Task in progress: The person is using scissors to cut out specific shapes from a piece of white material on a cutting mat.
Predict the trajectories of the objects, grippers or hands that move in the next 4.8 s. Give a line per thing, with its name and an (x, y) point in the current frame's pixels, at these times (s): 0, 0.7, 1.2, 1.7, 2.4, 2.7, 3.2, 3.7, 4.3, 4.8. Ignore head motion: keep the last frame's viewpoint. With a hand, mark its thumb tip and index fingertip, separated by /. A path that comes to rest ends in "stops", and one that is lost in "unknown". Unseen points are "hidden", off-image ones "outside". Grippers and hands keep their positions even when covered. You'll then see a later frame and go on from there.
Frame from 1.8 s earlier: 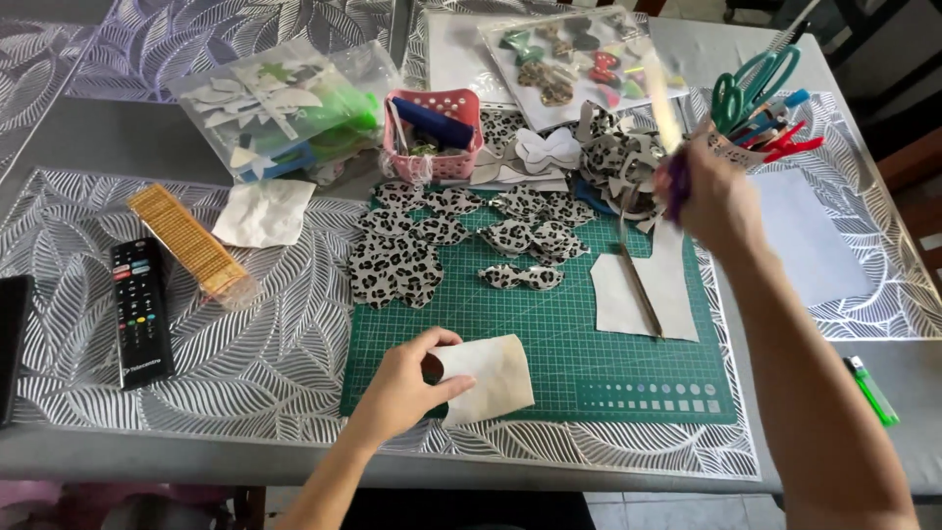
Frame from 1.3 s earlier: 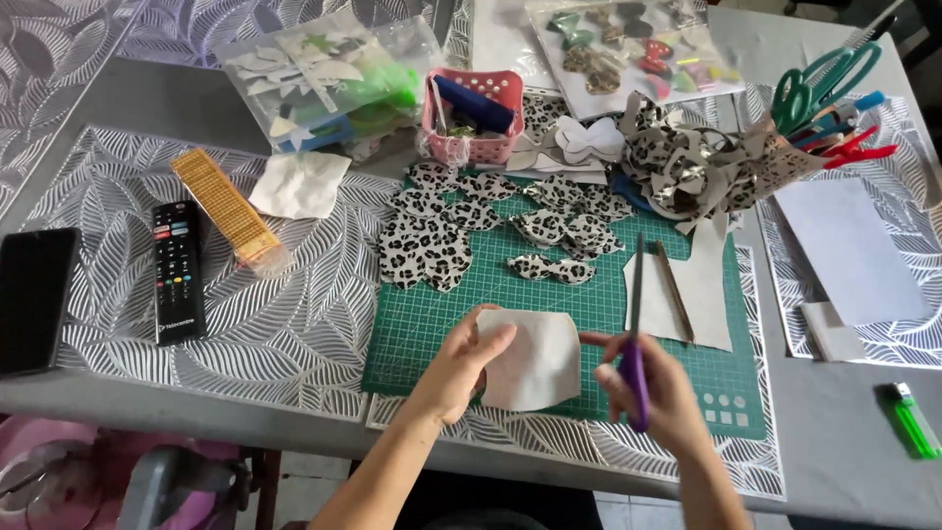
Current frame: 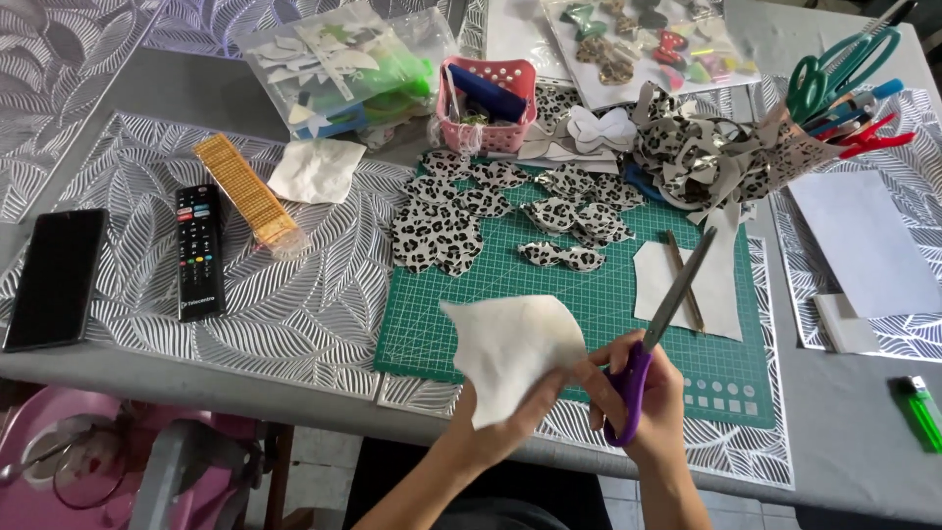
purple-handled scissors: (645, 346) (583, 428) (586, 431) (584, 432) (586, 429) (585, 428) (590, 430) stops
white fabric piece with traced shapes: (512, 350) (519, 322) (521, 338) (519, 342) (519, 341) (514, 333) (515, 356) (518, 363) (516, 355) (519, 353)
left hand: (566, 381)/(563, 363) (566, 349)/(570, 337) (569, 373)/(566, 336) (570, 378)/(571, 379) (569, 380)/(567, 352) (573, 385)/(532, 343) (587, 380)/(571, 438) (586, 395)/(571, 389) (587, 384)/(568, 435) (588, 382)/(580, 416)
right hand: (581, 368)/(616, 373) (555, 482)/(553, 458) (552, 482)/(545, 440) (552, 484)/(552, 454) (554, 478)/(568, 463) (554, 481)/(562, 464) (556, 485)/(553, 468) (563, 482)/(538, 441) (562, 482)/(567, 472) (568, 486)/(551, 462)

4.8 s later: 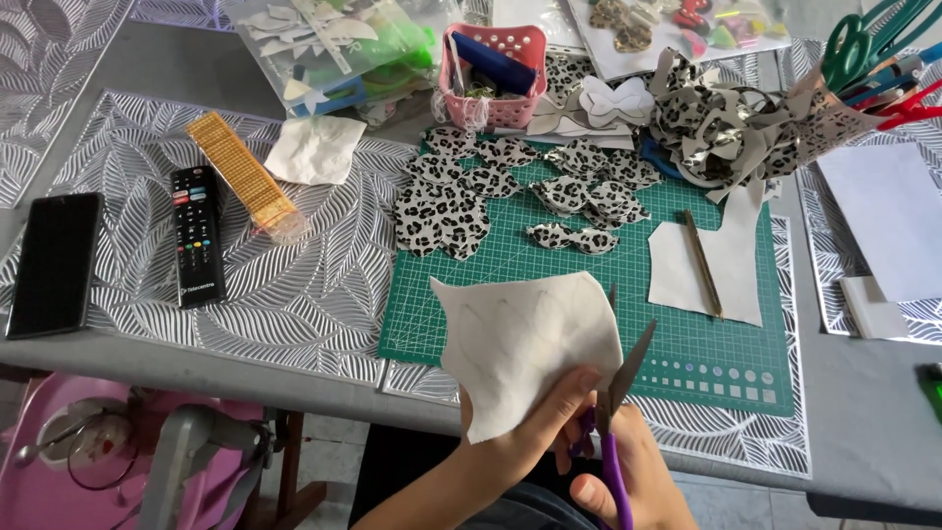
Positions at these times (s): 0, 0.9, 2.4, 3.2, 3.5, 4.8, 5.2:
white fabric piece with traced shapes: (524, 344) (524, 339) (559, 364) (547, 341) (552, 349) (553, 366) (577, 352)
left hand: (597, 376)/(588, 410) (590, 377)/(538, 314) (591, 404)/(582, 312) (583, 400)/(560, 384) (572, 392)/(581, 376) (527, 493)/(545, 321) (598, 366)/(585, 338)
right hand: (575, 488)/(557, 457) (581, 502)/(583, 470) (603, 515)/(591, 482) (589, 503)/(602, 485) (588, 495)/(591, 473) (583, 481)/(589, 468) (581, 479)/(588, 467)

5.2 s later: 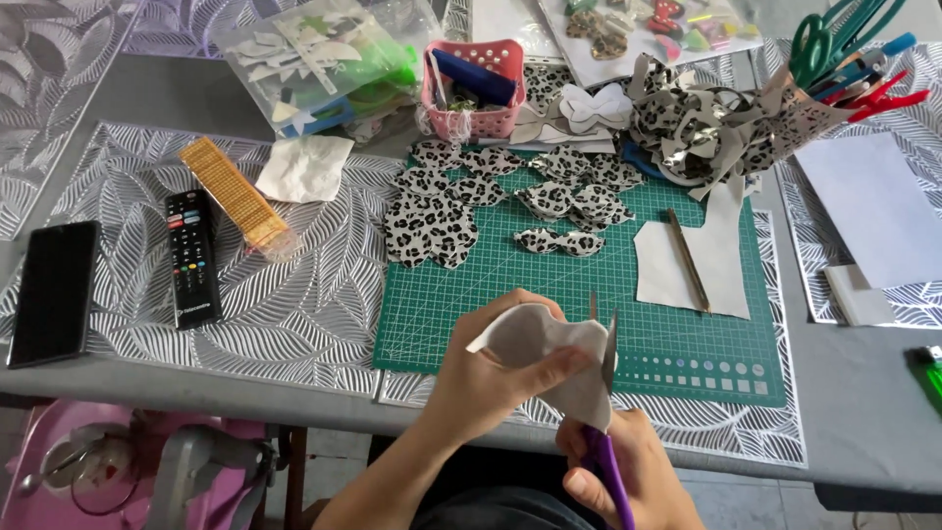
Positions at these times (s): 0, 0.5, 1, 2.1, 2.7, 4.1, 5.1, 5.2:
purple-handled scissors: (602, 427) (610, 448) (610, 445) (618, 434) (612, 425) stops
white fabric piece with traced shapes: (559, 353) (562, 375) (567, 379) (565, 380) (552, 379) (541, 393) stops
left hand: (579, 366)/(567, 339) (586, 365)/(570, 362) (589, 366)/(578, 361) (586, 365)/(581, 368) (577, 364)/(572, 365) (581, 383)/(566, 389) (572, 383)/(569, 376) (571, 375)/(570, 369)
right hand: (568, 477)/(579, 467) (570, 480)/(556, 459) (576, 472)/(545, 420) (587, 476)/(579, 474) (583, 483)/(599, 475) (599, 502)/(591, 492) (591, 498)/(615, 483) (592, 499)/(617, 485)

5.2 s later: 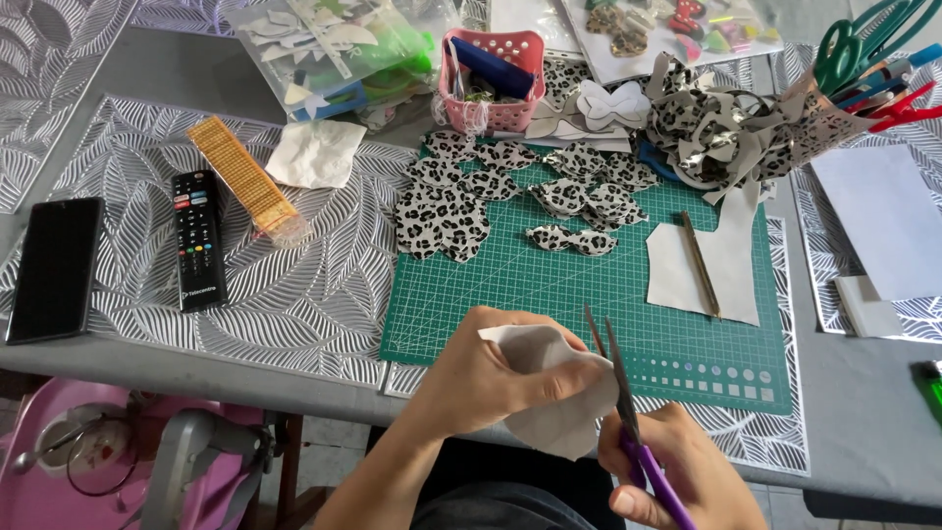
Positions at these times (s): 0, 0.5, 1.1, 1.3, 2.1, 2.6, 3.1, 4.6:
purple-handled scissors: (630, 427) (622, 426) (659, 336) (659, 316) (640, 421) (593, 404) (593, 400) (606, 414)
white fabric piece with traced shapes: (556, 390) (571, 385) (542, 397) (535, 349) (550, 270) (561, 285) (560, 288) (559, 295)
left hand: (589, 375)/(586, 368) (598, 370)/(592, 365) (591, 354)/(573, 340) (533, 290)/(548, 267) (554, 326)/(551, 295) (569, 344)/(554, 305) (571, 350)/(553, 268) (572, 356)/(580, 341)
right hand: (606, 500)/(627, 486) (578, 472)/(593, 472) (594, 373)/(640, 374) (599, 363)/(637, 356) (613, 470)/(617, 455) (564, 456)/(574, 433) (561, 449)/(572, 426) (574, 465)/(597, 451)

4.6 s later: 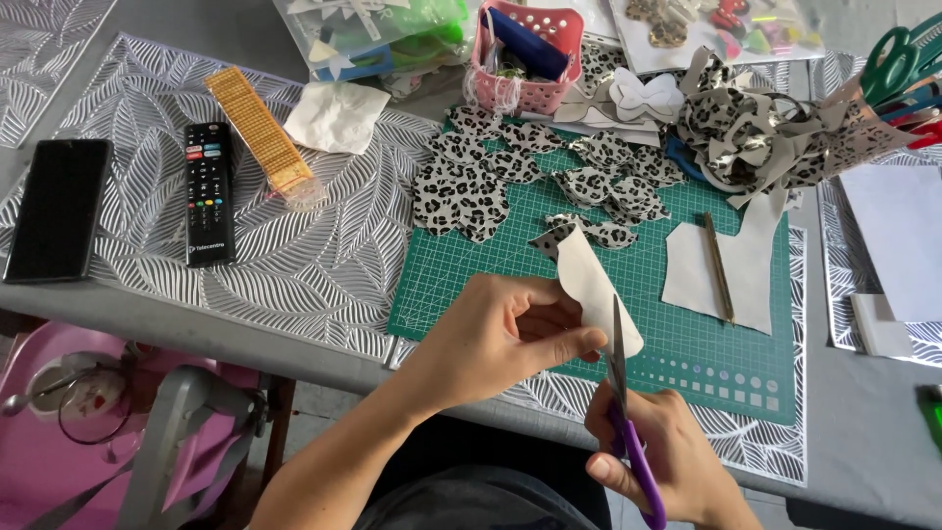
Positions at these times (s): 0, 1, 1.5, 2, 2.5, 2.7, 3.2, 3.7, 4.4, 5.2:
white fabric piece with traced shapes: (592, 287) (601, 288) (607, 295) (608, 294) (618, 311) (617, 314) (622, 322) (625, 328) (629, 339) (620, 353)
left hand: (601, 351)/(608, 336) (598, 358)/(610, 318) (599, 361)/(612, 326) (602, 361)/(617, 327) (612, 367)/(623, 341) (611, 367)/(622, 342) (609, 365)/(616, 357) (614, 369)/(625, 362) (610, 368)/(619, 369) (601, 368)/(614, 367)
right hand: (587, 461)/(607, 448) (578, 473)/(581, 457) (587, 477)/(591, 457) (584, 477)/(596, 466) (596, 483)/(588, 454) (595, 482)/(603, 460) (593, 482)/(606, 468) (602, 485)/(605, 461) (600, 487)/(586, 455) (598, 484)/(612, 469)

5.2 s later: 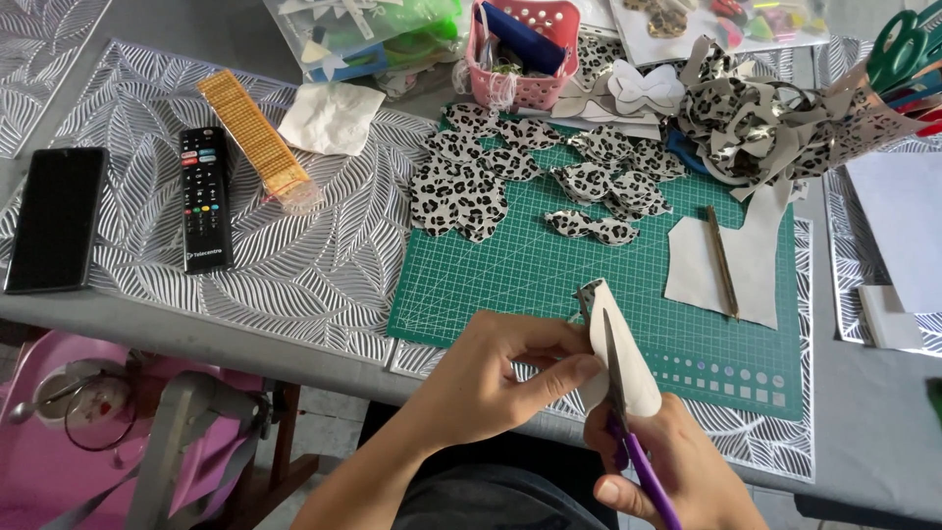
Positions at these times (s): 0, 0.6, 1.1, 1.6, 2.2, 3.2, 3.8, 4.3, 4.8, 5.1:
purple-handled scissors: (620, 421) (619, 422) (621, 422) (621, 422) (624, 425) (594, 432) (600, 439) stops
white fabric piece with traced shapes: (617, 353) (614, 357) (602, 364) (603, 367) (605, 364) (600, 353) (603, 365) (612, 367) (620, 367) (644, 355)
left hand: (597, 370)/(611, 368) (591, 364)/(601, 370) (588, 366)/(590, 387) (591, 366)/(587, 402) (589, 365)/(592, 350) (588, 365)/(586, 355) (589, 376)/(583, 370) (587, 377)/(572, 375) stops
right hand: (596, 486)/(612, 469) (594, 485)/(620, 475) (596, 493)/(637, 481) (597, 494)/(635, 480) (588, 481)/(625, 475) (553, 465)/(583, 463) (568, 488)/(575, 466) (565, 488)/(581, 471) (566, 487)/(587, 477) (567, 494)/(578, 473)

